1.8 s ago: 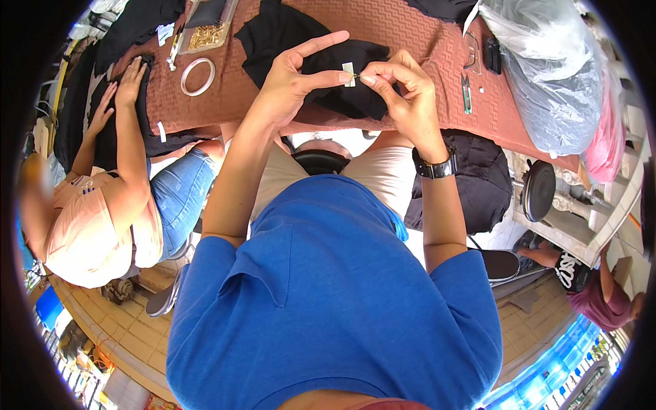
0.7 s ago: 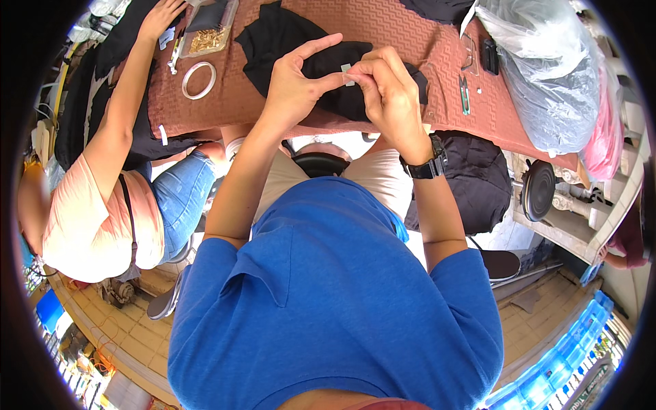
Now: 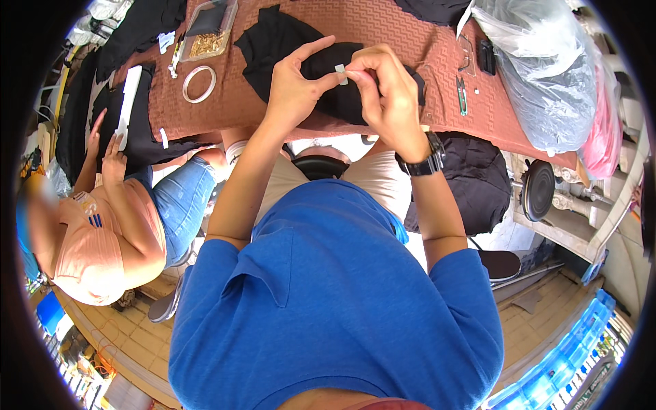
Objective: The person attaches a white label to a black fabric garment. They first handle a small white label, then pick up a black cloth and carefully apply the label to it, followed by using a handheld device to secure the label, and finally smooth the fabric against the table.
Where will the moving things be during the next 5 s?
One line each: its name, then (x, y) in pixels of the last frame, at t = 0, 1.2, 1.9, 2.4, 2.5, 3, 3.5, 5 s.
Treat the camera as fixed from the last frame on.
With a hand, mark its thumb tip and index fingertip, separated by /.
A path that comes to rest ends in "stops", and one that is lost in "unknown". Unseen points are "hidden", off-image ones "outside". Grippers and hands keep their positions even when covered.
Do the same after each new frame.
black fabric garment: (321, 65) (320, 57) (320, 58) (327, 66) (328, 66) (327, 71) (330, 75) (314, 65)
small white label with gold emblem: (341, 75) (340, 69) (340, 71) (343, 70) (342, 71) (343, 78) (335, 61) hidden
left hand: (344, 77)/(333, 41) (341, 74)/(330, 31) (341, 75)/(332, 33) (341, 78)/(350, 39) (340, 78)/(351, 41) (338, 86)/(349, 47) (330, 67)/(333, 25) (328, 72)/(336, 69)
right hand: (350, 77)/(354, 69) (357, 83)/(358, 78) (355, 83)/(354, 76) (354, 83)/(355, 77) (353, 84)/(355, 78) (351, 80)/(367, 71) (359, 28)/(349, 26) (366, 63)/(365, 58)

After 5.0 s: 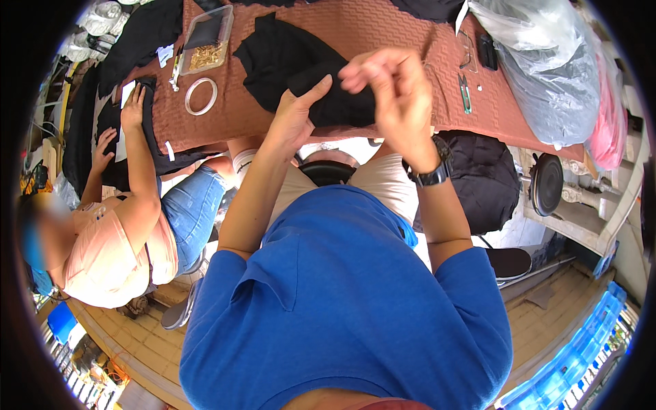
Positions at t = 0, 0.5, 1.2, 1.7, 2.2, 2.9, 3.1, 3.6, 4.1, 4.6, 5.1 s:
black fabric garment: (313, 72) (325, 76) (333, 78) (331, 76) (335, 78) (317, 70) stops
left hand: (327, 78)/(335, 75) (347, 86)/(345, 81) (324, 56)/(334, 57) (318, 41)/(327, 45) (323, 52)/(341, 53) (345, 58)/(354, 59) (344, 59)/(357, 60) (345, 57)/(354, 60) (345, 59)/(352, 56) stops
right hand: (363, 69)/(362, 64) (264, 265)/(263, 254) (361, 105)/(362, 102) (361, 60)/(369, 61) (361, 60)/(367, 61) (359, 64)/(364, 61) (361, 63)/(367, 62) (355, 74)/(359, 67) stops

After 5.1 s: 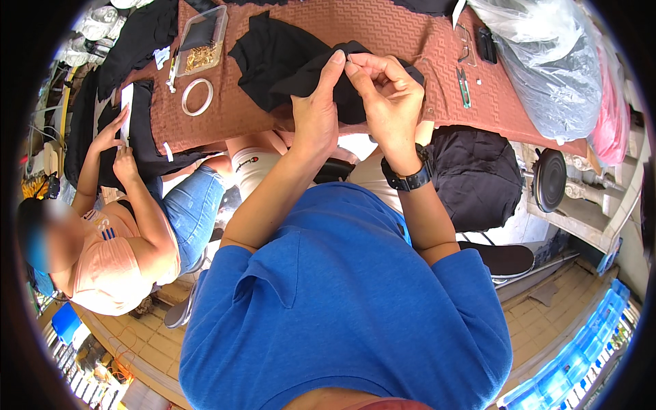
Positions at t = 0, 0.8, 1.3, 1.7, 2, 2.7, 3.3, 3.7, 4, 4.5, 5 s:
sewing needle with thread: (348, 60) (350, 59) (348, 57) (344, 57) (342, 57) (342, 58) (341, 57) (340, 56) (338, 53) (333, 50) (327, 56)
left hand: (338, 58)/(340, 52) (341, 60)/(341, 53) (337, 57)/(343, 55) (333, 56)/(337, 54) (334, 59)/(334, 53) (331, 58)/(338, 57) (327, 58)/(335, 58) (330, 59)/(333, 57) (330, 58)/(333, 54) (319, 54)/(330, 48) (320, 58)/(330, 55)
right hand: (349, 68)/(351, 58) (350, 67)/(351, 60) (350, 66)/(349, 58) (346, 64)/(346, 58) (345, 65)/(345, 58) (345, 67)/(344, 58) (343, 66)/(344, 59) (342, 65)/(342, 58) (343, 65)/(346, 57) (347, 64)/(351, 55) (348, 68)/(346, 70)

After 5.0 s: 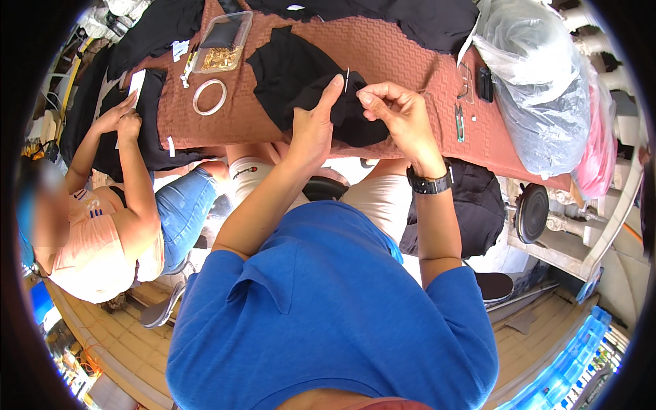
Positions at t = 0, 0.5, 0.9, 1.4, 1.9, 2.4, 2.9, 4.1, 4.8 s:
sewing needle with thread: (346, 80) (353, 77) (345, 71) (338, 95) (353, 75) (375, 40) (469, 3) (328, 74) (328, 74)
left hand: (339, 81)/(348, 80) (352, 89)/(355, 91) (341, 82)/(344, 87) (340, 75)/(343, 84) (340, 76)/(346, 79) (349, 87)/(350, 91) (347, 102)/(347, 101) (305, 77)/(311, 93) (309, 77)/(305, 112)
right hand: (363, 95)/(360, 96) (366, 70)/(361, 67) (363, 67)/(359, 64) (346, 101)/(350, 95) (356, 78)/(357, 68) (385, 33)/(379, 33) outside (343, 80)/(338, 72) (344, 80)/(336, 71)

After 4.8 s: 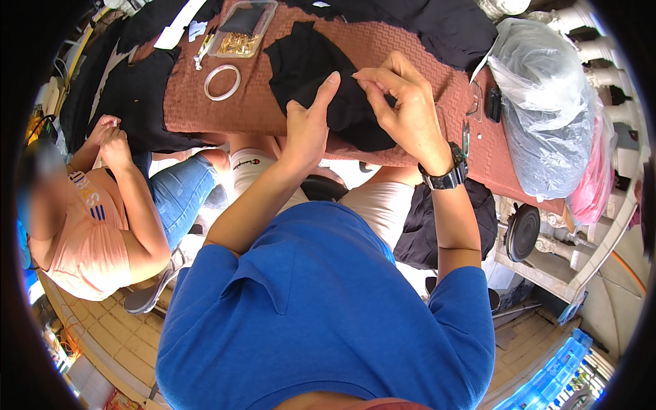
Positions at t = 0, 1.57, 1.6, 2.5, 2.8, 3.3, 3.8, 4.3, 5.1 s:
small white label with gold emblem: hidden hidden hidden (359, 98) (342, 78) (319, 76) (338, 75) (332, 81) (332, 89)
sewing needle with thread: (354, 77) (350, 80) (351, 81) (358, 108) (353, 86) (325, 83) (341, 81) hidden hidden
left hand: (332, 77)/(323, 111) (336, 84)/(341, 85) (333, 84)/(339, 85) (345, 87)/(322, 41) (330, 64)/(334, 61) (302, 66)/(311, 68) (323, 71)/(326, 69) (324, 80)/(320, 75) (326, 86)/(322, 87)
right hand: (369, 85)/(362, 75) (364, 81)/(364, 70) (369, 85)/(370, 69) (336, 52)/(358, 64) (356, 41)/(357, 39) (369, 89)/(368, 83) (347, 85)/(350, 78) (319, 157)/(322, 150) (282, 251)/(281, 240)

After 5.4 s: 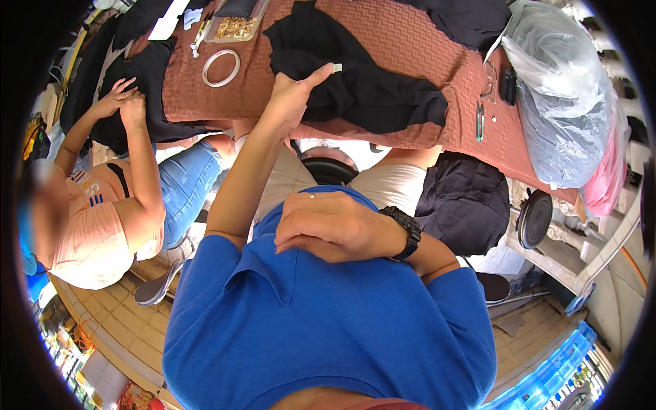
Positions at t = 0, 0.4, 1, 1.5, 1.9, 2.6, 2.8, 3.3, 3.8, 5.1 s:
small white label with gold emblem: (336, 68) (344, 63) (337, 55) (352, 54) stops
left hand: (331, 66)/(324, 60) (339, 66)/(340, 63) (332, 57)/(327, 49) (340, 59)/(347, 59) stops
right hand: (285, 249)/(284, 241) (287, 257)/(285, 252) (296, 251)/(295, 247) (354, 79)/(357, 73) stops

